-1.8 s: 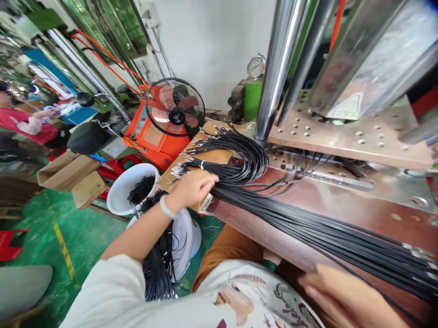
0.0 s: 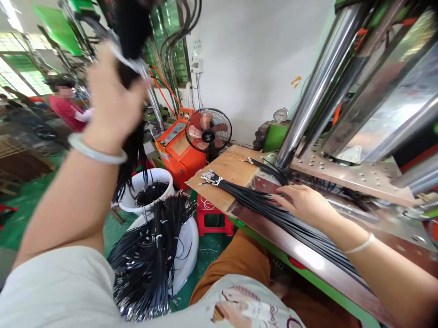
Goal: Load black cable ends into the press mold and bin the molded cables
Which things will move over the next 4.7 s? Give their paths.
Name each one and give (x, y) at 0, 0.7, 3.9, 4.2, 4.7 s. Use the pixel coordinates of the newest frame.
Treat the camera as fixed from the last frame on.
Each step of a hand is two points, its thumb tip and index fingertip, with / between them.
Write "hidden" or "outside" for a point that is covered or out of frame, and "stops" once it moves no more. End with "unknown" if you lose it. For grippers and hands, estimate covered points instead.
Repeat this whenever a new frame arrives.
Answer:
tied bundle of molded black cables: hidden (255, 223) (181, 238) stops
right hand: (274, 196)/(276, 196) (257, 216)/(258, 216) (327, 256)/(355, 235) (311, 248)/(337, 233) (373, 220)/(366, 212)

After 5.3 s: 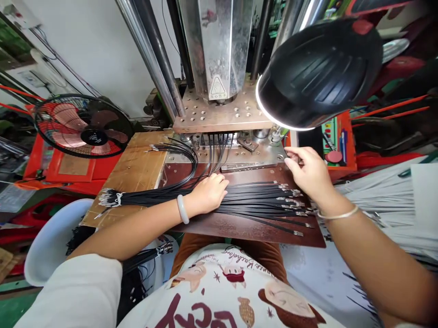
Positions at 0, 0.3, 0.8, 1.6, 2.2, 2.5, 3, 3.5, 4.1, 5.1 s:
tied bundle of flat black cables with metal plugs: (212, 198) (224, 198) (226, 195) (220, 196) (207, 201) (207, 203) (207, 204) (205, 199) (204, 197) (210, 200)
slotted metal fixture bar: (250, 168) (250, 168) (250, 168) (250, 168) (250, 168) (250, 168) (250, 168) (250, 168) (243, 189) (244, 189)
left hand: (228, 192)/(228, 185) (229, 194)/(222, 194) (241, 191)/(233, 189) (245, 173)/(257, 172) (239, 163)/(240, 163) (240, 167)/(236, 166) (235, 170)/(238, 170) (229, 182)/(238, 187) (240, 195)/(241, 198) (228, 185)/(235, 187)
right hand: (285, 159)/(281, 151) (310, 169)/(314, 162) (311, 170)/(315, 163) (255, 175)/(241, 167) (241, 182)/(239, 172) (237, 174)/(235, 173) (246, 176)/(240, 176) (256, 180)/(254, 176) (250, 187)/(246, 189) (264, 180)/(255, 178)

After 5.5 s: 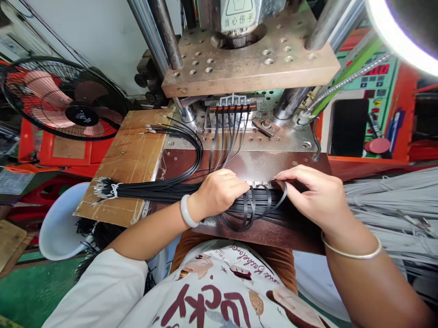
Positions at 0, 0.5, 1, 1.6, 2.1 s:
tied bundle of flat black cables with metal plugs: (219, 200) (219, 199) (216, 200) (222, 201) (209, 203)
slotted metal fixture bar: (259, 185) (251, 184) (248, 184) (253, 185) (257, 184)
left hand: (245, 190)/(246, 191) (237, 182)/(239, 181) (236, 181)/(236, 184) (236, 187)/(233, 188) (199, 148)/(201, 136)
right hand: (284, 181)/(276, 183) (275, 188)/(267, 190) (273, 183)/(269, 177) (273, 181)/(267, 175) (328, 253)/(327, 254)

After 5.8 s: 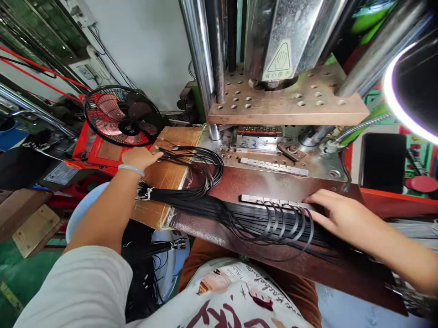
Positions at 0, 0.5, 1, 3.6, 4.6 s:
slotted metal fixture bar: (275, 202) (259, 130) (258, 135) hidden hidden
left hand: (171, 139)/(164, 150) (235, 136)/(243, 130) (239, 139)/(255, 132) (188, 221)/(191, 215) (196, 221)/(205, 229)
right hand: (305, 206)/(304, 204) (289, 138)/(281, 138) (275, 142)/(268, 135) (304, 292)/(302, 289) (303, 269)/(293, 270)

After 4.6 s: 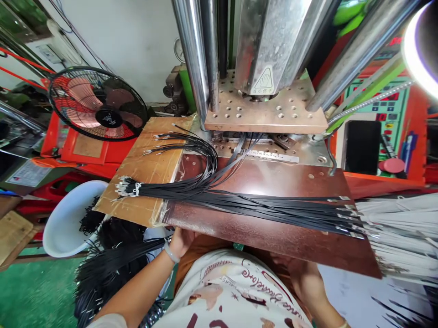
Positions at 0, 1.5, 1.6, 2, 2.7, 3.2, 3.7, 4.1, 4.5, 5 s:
tied bundle of flat black cables with metal plugs: (240, 205) (254, 198) (254, 198) (260, 201) (241, 202) (243, 207) (244, 208) (247, 208) (260, 209) (239, 203)
slotted metal fixture bar: (267, 155) (267, 155) (267, 155) (269, 158) (262, 173) (268, 195) stops
left hand: (190, 216)/(200, 224) (287, 195)/(279, 195) (288, 195)/(277, 193) (301, 195)/(291, 196) (278, 143)/(277, 146) (279, 159)/(276, 159) (288, 165)/(277, 165) (287, 171)/(283, 166) (278, 164)/(279, 165) (258, 180)/(269, 184)
right hand: (295, 252)/(285, 254) (400, 213)/(397, 203) (413, 212)/(409, 202) (313, 194)/(302, 173) (275, 178)/(272, 175) (274, 173)/(270, 171) (275, 178)/(274, 179) (280, 179)/(280, 183) (292, 175)/(288, 179) (302, 190)/(295, 190)

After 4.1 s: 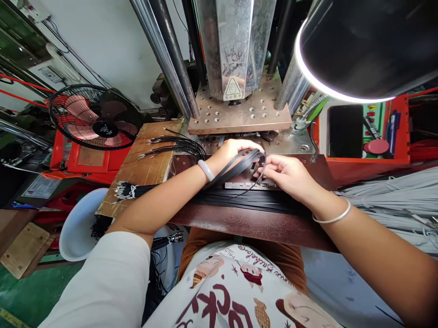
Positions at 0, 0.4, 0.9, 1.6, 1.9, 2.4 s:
tied bundle of flat black cables with metal plugs: (222, 198) (231, 197) (219, 196) (215, 191) (226, 195) (223, 196)
slotted metal fixture bar: (250, 185) (250, 185) (250, 185) (250, 185) (265, 184) (263, 184)
left hand: (261, 161)/(259, 157) (252, 155)/(254, 156) (240, 172)/(250, 175) (260, 190)/(261, 190) (244, 178)/(251, 181) (251, 186)/(251, 189)
right hand: (257, 169)/(259, 172) (267, 164)/(265, 168) (280, 178)/(273, 179) (285, 180)/(276, 174) (286, 181)/(280, 181) (284, 189)/(271, 190)

